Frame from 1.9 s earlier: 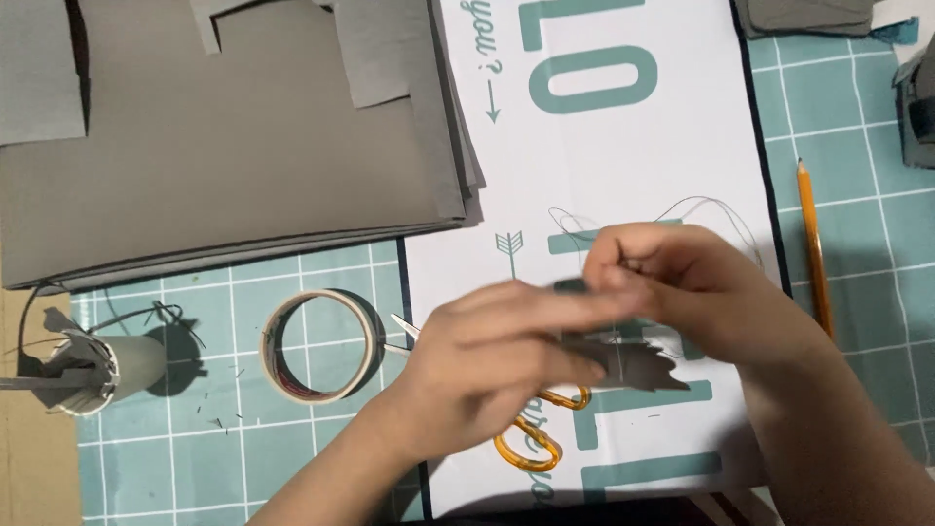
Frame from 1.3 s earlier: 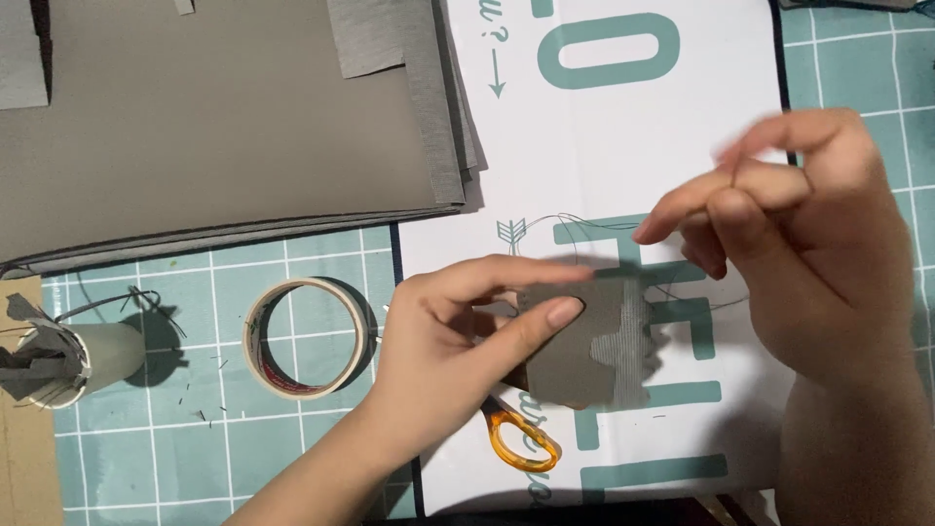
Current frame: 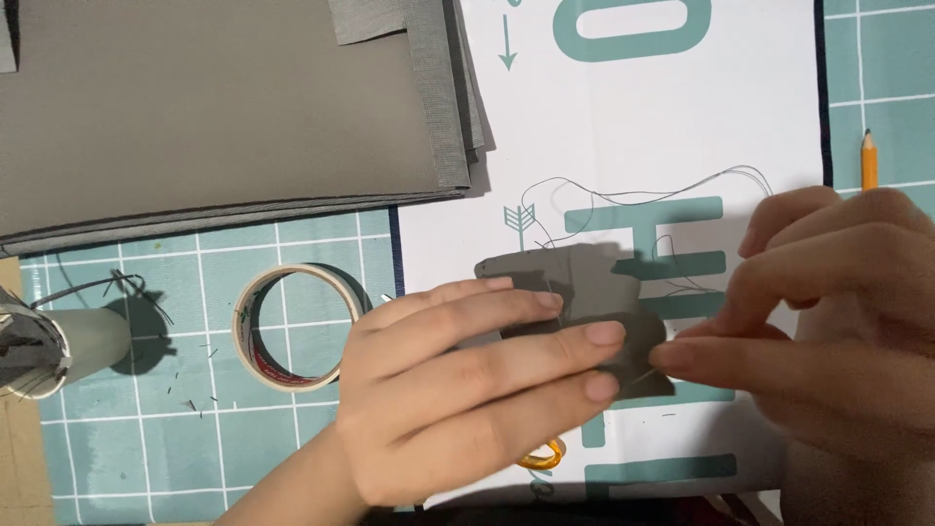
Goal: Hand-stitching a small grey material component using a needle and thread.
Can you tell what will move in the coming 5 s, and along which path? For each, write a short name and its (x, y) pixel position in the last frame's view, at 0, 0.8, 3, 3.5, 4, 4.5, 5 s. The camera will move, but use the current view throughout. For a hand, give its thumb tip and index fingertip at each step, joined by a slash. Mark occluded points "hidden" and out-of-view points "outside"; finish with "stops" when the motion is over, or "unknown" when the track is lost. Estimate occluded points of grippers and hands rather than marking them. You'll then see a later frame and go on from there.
small grey scalloped card holder: (596, 300) (564, 431) (602, 394) (570, 330) (601, 363) (576, 370) (587, 372)
sewing needle with dark thread: (647, 368) (608, 314) hidden hidden hidden (600, 357) (620, 355)
left hand: (586, 386)/(600, 382) (588, 342)/(582, 337) (610, 327)/(610, 310) (560, 256)/(557, 246) (563, 298)/(555, 287) (558, 297)/(562, 278) (572, 314)/(581, 278)
right hand: (694, 327)/(666, 351) (636, 297)/(637, 309) unknown

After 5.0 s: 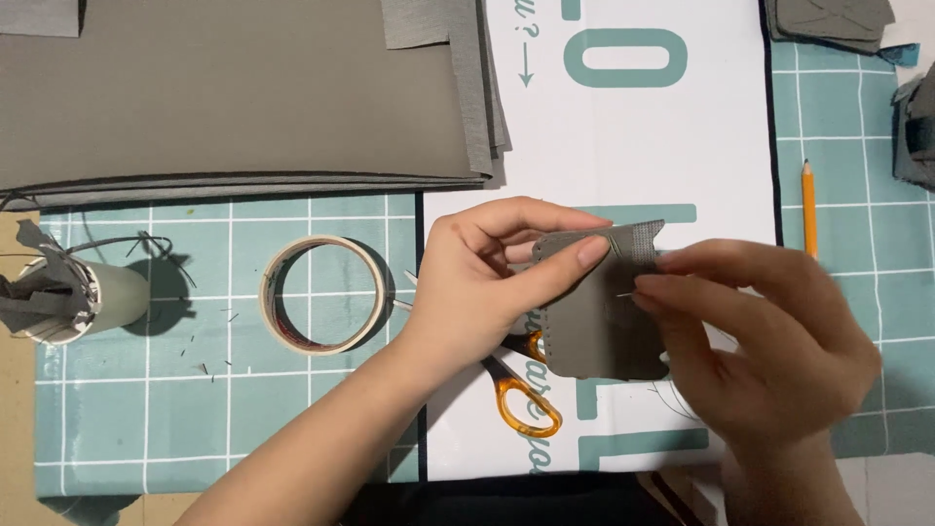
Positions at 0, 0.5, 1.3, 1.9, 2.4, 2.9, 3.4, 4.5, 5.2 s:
small grey scalloped card holder: (602, 307) (589, 310) (602, 304) (642, 255) (602, 295) (605, 292) (620, 269) (646, 303) (664, 331)
sewing needle with dark thread: (627, 295) (607, 304) (627, 247) (632, 263) (638, 250) (640, 249) (647, 262) (650, 278) (730, 219)
left hand: (594, 253)/(600, 228) (593, 254)/(597, 227) (596, 256)/(604, 232) (585, 283)/(608, 277) (601, 262)/(589, 240) (604, 269)/(597, 250) (601, 274)/(596, 260) (607, 310)/(634, 307) (637, 335)/(648, 333)
right hand: (669, 266)/(653, 286) (645, 274)/(624, 290) (640, 245)/(656, 269) (637, 283)/(646, 273) (656, 256)/(673, 257) (638, 236)/(671, 246) (641, 259)/(665, 277) (652, 296)/(664, 301) (748, 183)/(749, 194)

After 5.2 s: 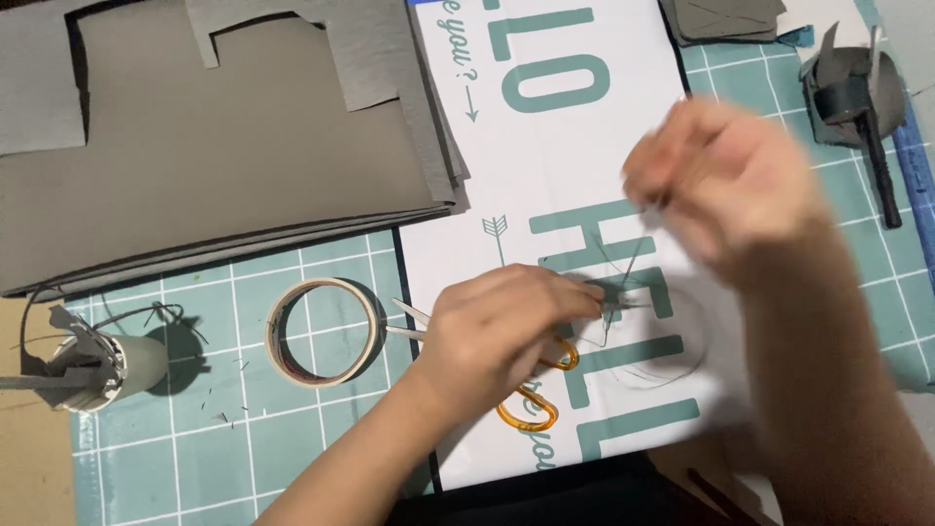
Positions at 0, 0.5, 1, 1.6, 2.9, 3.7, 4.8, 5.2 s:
small grey scalloped card holder: (602, 302) (591, 304) (576, 333) (577, 345) (589, 346) (574, 315) (590, 309) (588, 309)
sewing needle with dark thread: (653, 205) hidden hidden (683, 171) (629, 226) (610, 305) (650, 403) (650, 404)
left hand: (578, 309)/(592, 308) (561, 282)/(560, 276) (561, 285)/(550, 277) (566, 297)/(552, 286) (570, 286)/(558, 277) (590, 318)/(606, 298) (600, 364)/(580, 376) (597, 365)/(581, 375)

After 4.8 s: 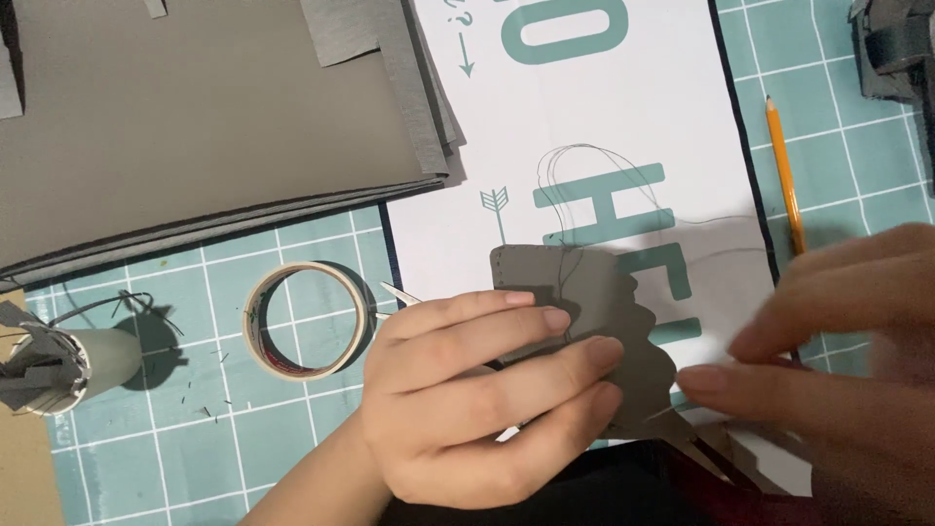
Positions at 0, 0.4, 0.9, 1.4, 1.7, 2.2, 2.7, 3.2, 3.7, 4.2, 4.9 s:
small grey scalloped card holder: (602, 319) (599, 318) (605, 320) (588, 420) (572, 414) (566, 412) (563, 410) (582, 359) (587, 342) (598, 349) (616, 324)
sewing needle with dark thread: (666, 412) (666, 413) (665, 414) (629, 324) (609, 312) (608, 310) (608, 305) (682, 208) (654, 243) (637, 269) (675, 392)
left hand: (613, 387)/(588, 403) (610, 389)/(589, 402) (602, 382)/(600, 396) (605, 338)/(580, 354) (596, 326)/(572, 342) (597, 326)/(567, 342) (594, 316)/(567, 332) (597, 295)/(597, 282) (591, 278)/(600, 264) (592, 279)/(604, 261) (612, 409)/(608, 406)
right hand: (718, 436)/(694, 379) (709, 443)/(698, 390) (716, 449)/(691, 385) (637, 310)/(638, 311) (617, 308)/(621, 308) (619, 294)/(622, 307) (620, 293)/(624, 303) (684, 222)/(672, 218) (677, 263)/(668, 255) (652, 278)/(651, 269) (731, 390)/(691, 364)

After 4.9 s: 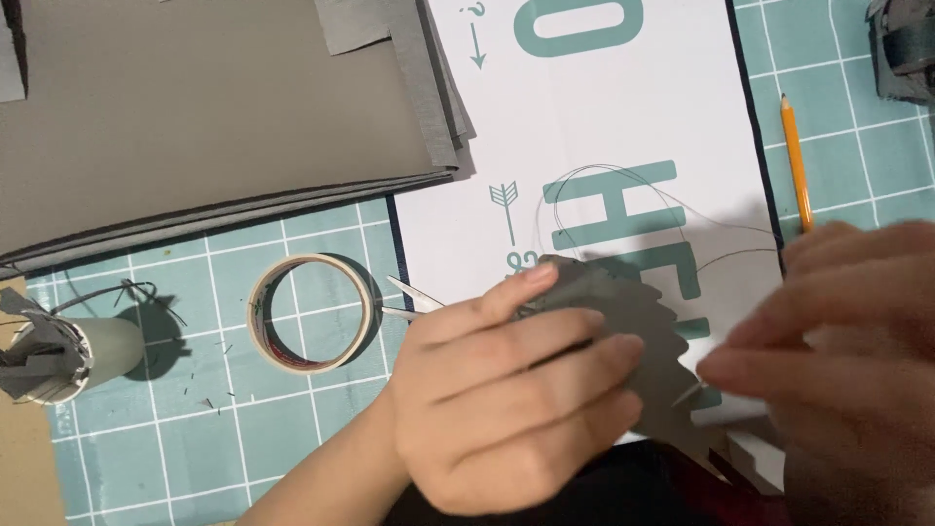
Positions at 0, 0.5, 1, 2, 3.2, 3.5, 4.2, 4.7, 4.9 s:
small grey scalloped card holder: (631, 324) (656, 338) (589, 276) (621, 256) (630, 272) (633, 269) (631, 254) (661, 293) (672, 285)
sewing needle with dark thread: (685, 394) (666, 284) (651, 193) (648, 204) (653, 200) (653, 199) (656, 200) (701, 174) (698, 230)
left hand: (628, 412)/(622, 408) (589, 328)/(598, 319) (515, 202)/(513, 211) (532, 210)/(559, 235) (528, 221)/(568, 237) (529, 236)/(563, 238) (561, 238)/(558, 221) (606, 273)/(610, 253) (610, 326)/(641, 307)
right hand: (743, 394)/(703, 366) (724, 283)/(721, 283) (665, 197)/(650, 221) (669, 215)/(655, 210) (673, 223)/(657, 217) (675, 221)/(660, 216) (679, 209)/(667, 202) (709, 184)/(722, 175) (726, 222)/(736, 251)

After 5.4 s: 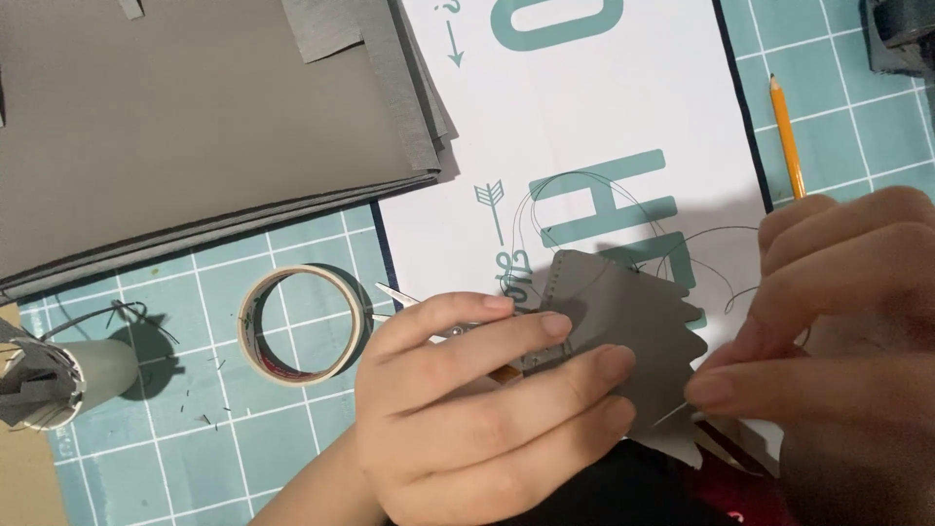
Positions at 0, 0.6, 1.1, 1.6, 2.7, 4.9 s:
small grey scalloped card holder: (625, 330) (621, 333) (645, 343) (606, 420) (618, 376) (558, 235)
sewing needle with dark thread: (671, 413) (667, 408) (634, 345) (606, 293) (608, 278) hidden
left hand: (582, 410)/(619, 412) (583, 409)/(613, 406) (609, 339)/(620, 320) (596, 311)/(587, 316) (590, 285)/(590, 298) (516, 243)/(523, 241)
right hand: (704, 416)/(696, 392) (685, 394)/(692, 378) (682, 260)/(678, 298) (614, 288)/(626, 297) (622, 292)/(629, 267) unknown

